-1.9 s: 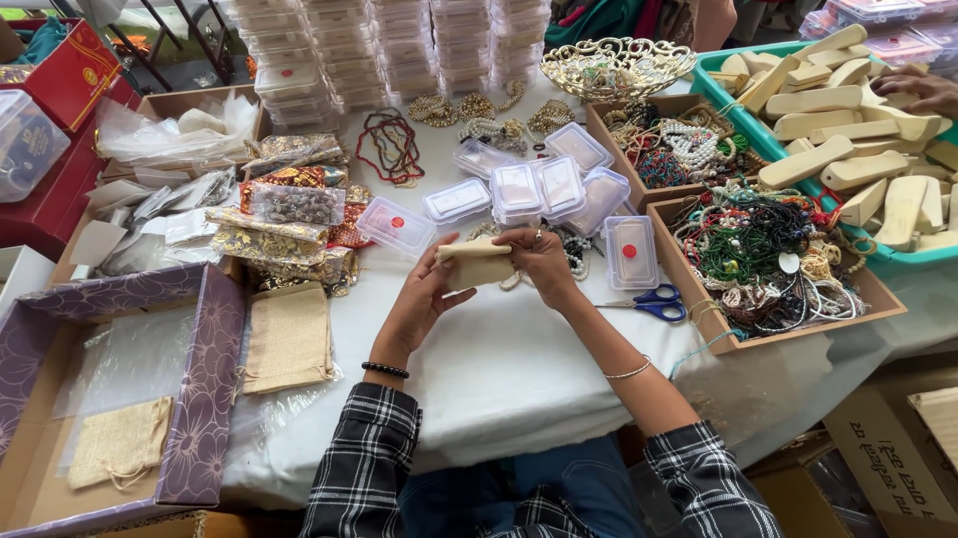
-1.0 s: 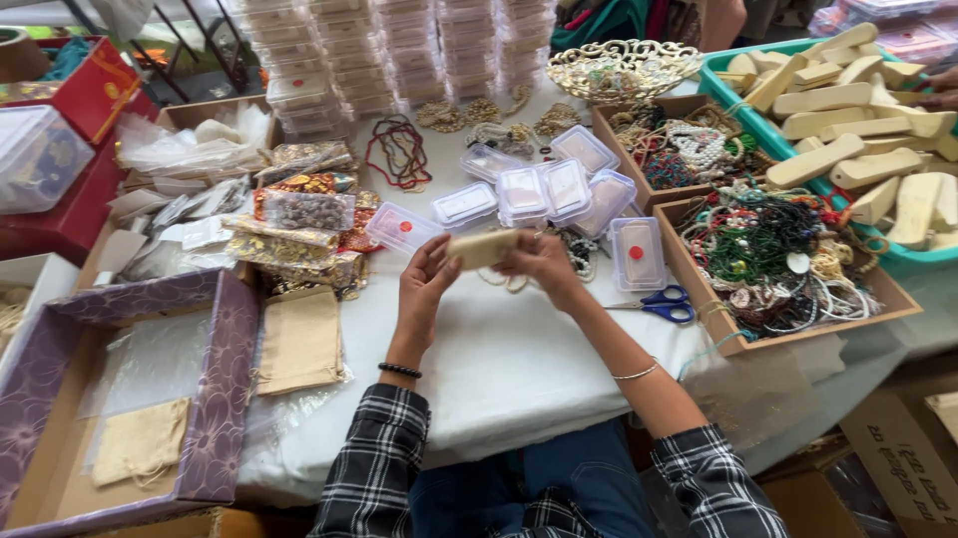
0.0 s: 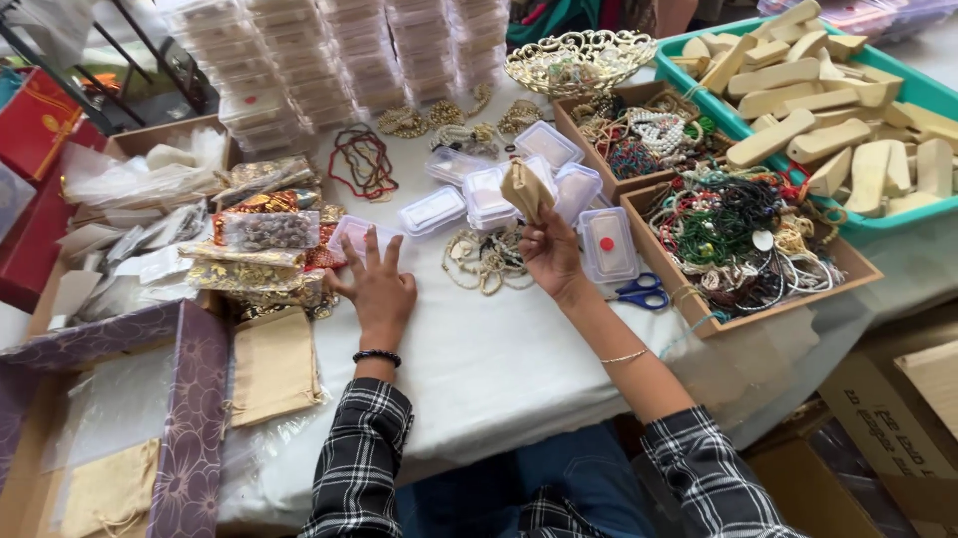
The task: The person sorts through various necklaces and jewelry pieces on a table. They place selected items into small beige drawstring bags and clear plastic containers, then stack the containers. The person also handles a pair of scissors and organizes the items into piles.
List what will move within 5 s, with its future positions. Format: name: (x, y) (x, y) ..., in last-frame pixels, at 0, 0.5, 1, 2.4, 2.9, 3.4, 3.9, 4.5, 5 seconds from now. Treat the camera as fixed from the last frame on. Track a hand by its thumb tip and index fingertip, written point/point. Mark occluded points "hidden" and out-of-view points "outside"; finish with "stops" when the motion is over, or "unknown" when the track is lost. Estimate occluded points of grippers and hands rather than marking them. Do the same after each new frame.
beige drawstring pouch: (525, 191) (520, 195) (515, 202) (462, 267) (457, 288) (457, 277) (442, 260) (447, 259) (448, 275)
clear plastic container with red sticker: (364, 241) (382, 253) (399, 272) (442, 273) (445, 277) (452, 274) (436, 261) (442, 259) (443, 272)
left hand: (405, 275)/(400, 238) (418, 282)/(406, 244) (425, 310)/(421, 254) (418, 259)/(420, 253) (443, 288)/(432, 246) (459, 321)/(456, 264) (409, 271)/(421, 250) (430, 279)/(428, 248) (428, 271)/(411, 245)
right hand: (547, 208)/(542, 209) (543, 210)/(538, 211) (542, 210)/(538, 215) (484, 247)/(482, 247) (463, 272)/(470, 256) (484, 264)/(473, 242) (476, 265)/(474, 239) stops

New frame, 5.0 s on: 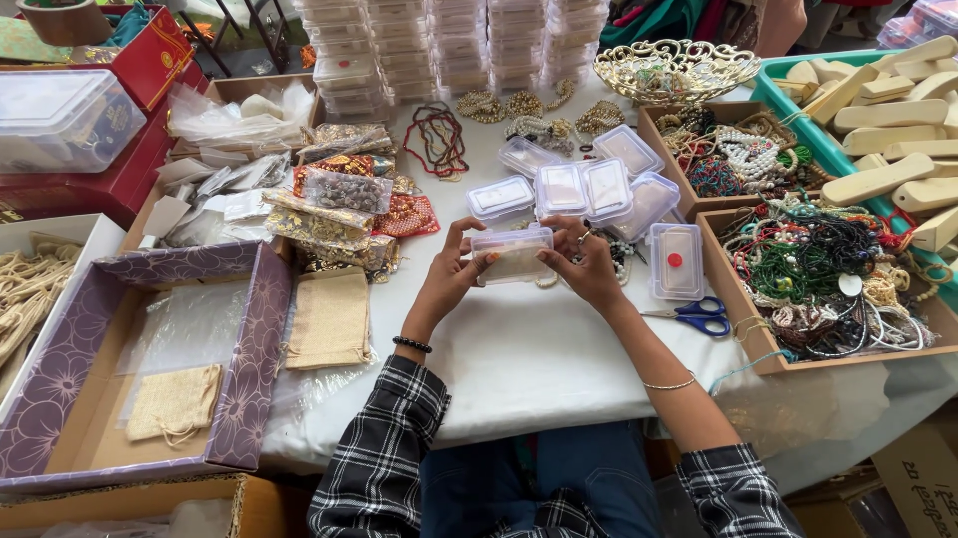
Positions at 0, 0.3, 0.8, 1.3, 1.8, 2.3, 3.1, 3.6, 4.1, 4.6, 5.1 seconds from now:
clear plastic container with red sticker: (512, 256) (513, 256) (512, 256) (512, 246) (506, 229) (517, 264) stops
bunch of red and dark bead necklaces: (434, 140) (434, 140) (434, 140) (434, 140) (434, 140) (434, 140) (432, 148) (454, 105) outside (668, 78) (661, 58)
left hand: (494, 253)/(480, 226) (494, 254)/(481, 229) (494, 254)/(482, 231) (496, 254)/(484, 235) (488, 237)/(460, 197) (492, 273)/(486, 213) (482, 249)/(481, 241) (478, 248)/(479, 248) stops
right hand: (538, 253)/(543, 223) (538, 253)/(542, 228) (538, 253)/(553, 226) (536, 254)/(540, 219) (518, 242)/(523, 218) (452, 167)/(433, 140) (446, 186)/(428, 167) (470, 20)/(452, 18) outside (684, 111)/(687, 100) (693, 100)/(692, 108)

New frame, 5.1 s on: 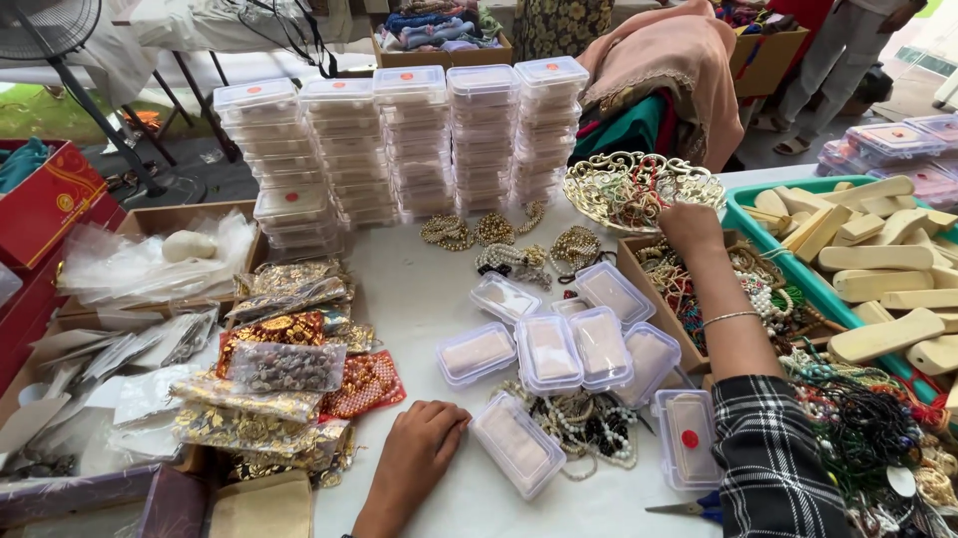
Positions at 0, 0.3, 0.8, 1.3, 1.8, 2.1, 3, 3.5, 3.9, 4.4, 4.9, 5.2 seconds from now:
left hand: (463, 428)/(463, 422) (463, 428)/(463, 421) (463, 426)/(462, 419) (462, 426)/(462, 418) (462, 430)/(463, 420) (463, 429)/(462, 420) (465, 449)/(462, 448) (468, 448)/(463, 445) (466, 447)/(466, 441) (468, 442)/(466, 431) stops
right hand: (674, 222)/(673, 227) (674, 228)/(672, 232) (658, 233)/(650, 228) (612, 236)/(631, 235) (635, 214)/(646, 219) (594, 218)/(595, 213) (555, 209)/(568, 188) (553, 210)/(570, 187) (556, 206)/(567, 188) (555, 208)/(566, 190) (561, 206)/(567, 190) (564, 204)/(568, 189)

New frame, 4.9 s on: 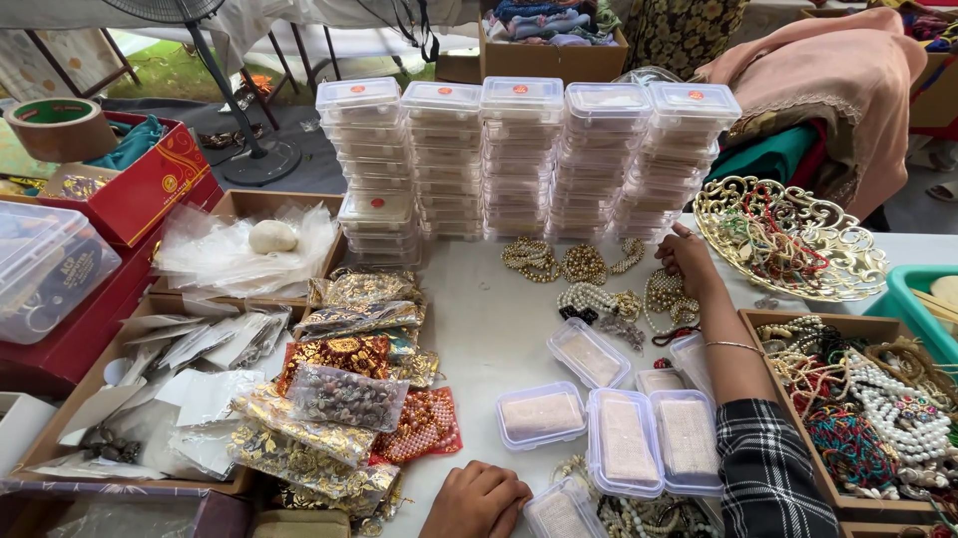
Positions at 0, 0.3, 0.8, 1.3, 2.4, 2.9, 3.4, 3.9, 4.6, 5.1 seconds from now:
clear plastic container with pouch inside: (624, 441) (624, 441) (624, 441) (624, 441) (441, 289) (447, 273) (448, 279) (425, 268) (438, 274) (438, 274)
clear plastic container with pouch inside: (540, 414) (540, 414) (540, 414) (540, 414) (540, 414) (540, 414) (540, 414) (540, 414) (540, 414) (525, 391)
left hand: (522, 507)/(522, 494) (524, 506)/(522, 494) (526, 504)/(528, 494) (516, 517)/(521, 504) (524, 515)/(529, 505) (526, 512)/(528, 502) (527, 514)/(530, 503) (528, 512)/(523, 502) (481, 461)/(482, 461) (480, 463)/(484, 455)
right hand: (663, 242)/(673, 223) (667, 240)/(673, 222) (684, 237)/(677, 227) (688, 325)/(657, 297) (527, 326)/(482, 288) (475, 294)/(472, 277) (484, 288)/(475, 274) (464, 274)/(454, 256) (505, 321)/(502, 292) (546, 393)/(523, 381)

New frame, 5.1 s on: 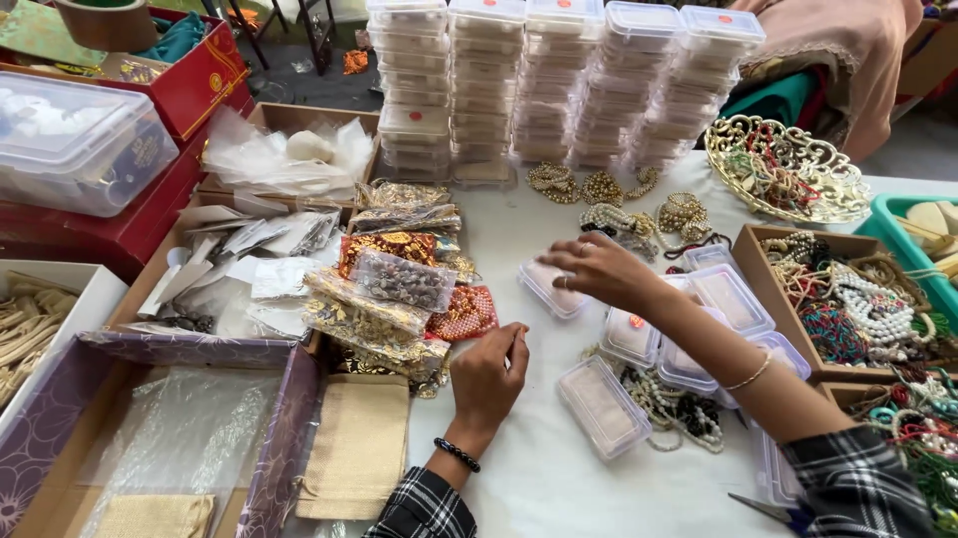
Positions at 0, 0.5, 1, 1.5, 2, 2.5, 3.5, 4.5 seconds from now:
clear plastic container with red sticker: (603, 407) (603, 407) (603, 407) (603, 407) (603, 407) (580, 362) (474, 150) (478, 147)
clear plastic container with pouch inside: (554, 285) (524, 218) (480, 163) stops
left hand: (521, 333)/(522, 329) (537, 341)/(535, 337) (548, 347)/(545, 344) (550, 351)/(549, 346) (558, 363)/(556, 357) (546, 352)/(544, 342) (531, 339)/(521, 307) (526, 343)/(516, 314)
right hand: (570, 292)/(550, 280) (541, 233)/(513, 213) (495, 180)/(472, 168) (504, 188)/(478, 155) (577, 343)/(591, 310) (583, 393)/(588, 331) (492, 204)/(481, 148) (586, 264)/(607, 220)

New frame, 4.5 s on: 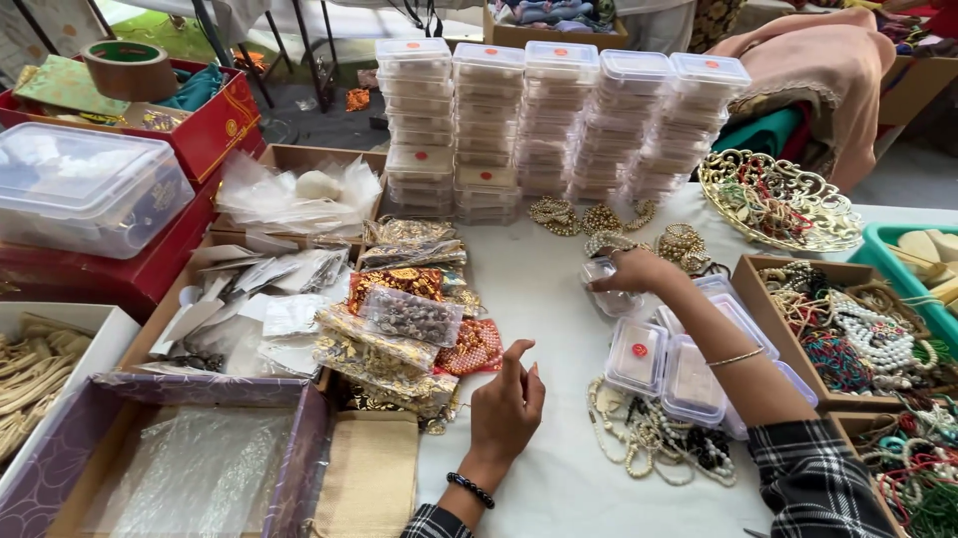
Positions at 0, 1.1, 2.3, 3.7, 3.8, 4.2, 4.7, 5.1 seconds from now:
clear plastic container with pouch inside: (611, 287) (485, 172) stops
small clear plastic container: (714, 285) (714, 285) hidden (691, 290) (702, 291) (610, 255) (540, 221) (540, 215)
bunch of gold and pearl bead necklaces: (614, 229) (614, 229) (681, 244) (512, 311) stops
left hand: (535, 372)/(525, 343) (547, 370)/(545, 344) (541, 377)/(539, 350) (534, 375)/(535, 352) (535, 376)/(534, 352) (534, 376)/(533, 354) (544, 376)/(546, 353) (546, 375)/(550, 354)
right hand: (588, 291)/(606, 247) (526, 176)/(529, 186) (627, 252)/(653, 235) (672, 321)/(689, 285) (690, 328)/(716, 294) (608, 288)/(605, 232) (543, 238)/(542, 212) (527, 230)/(538, 201)

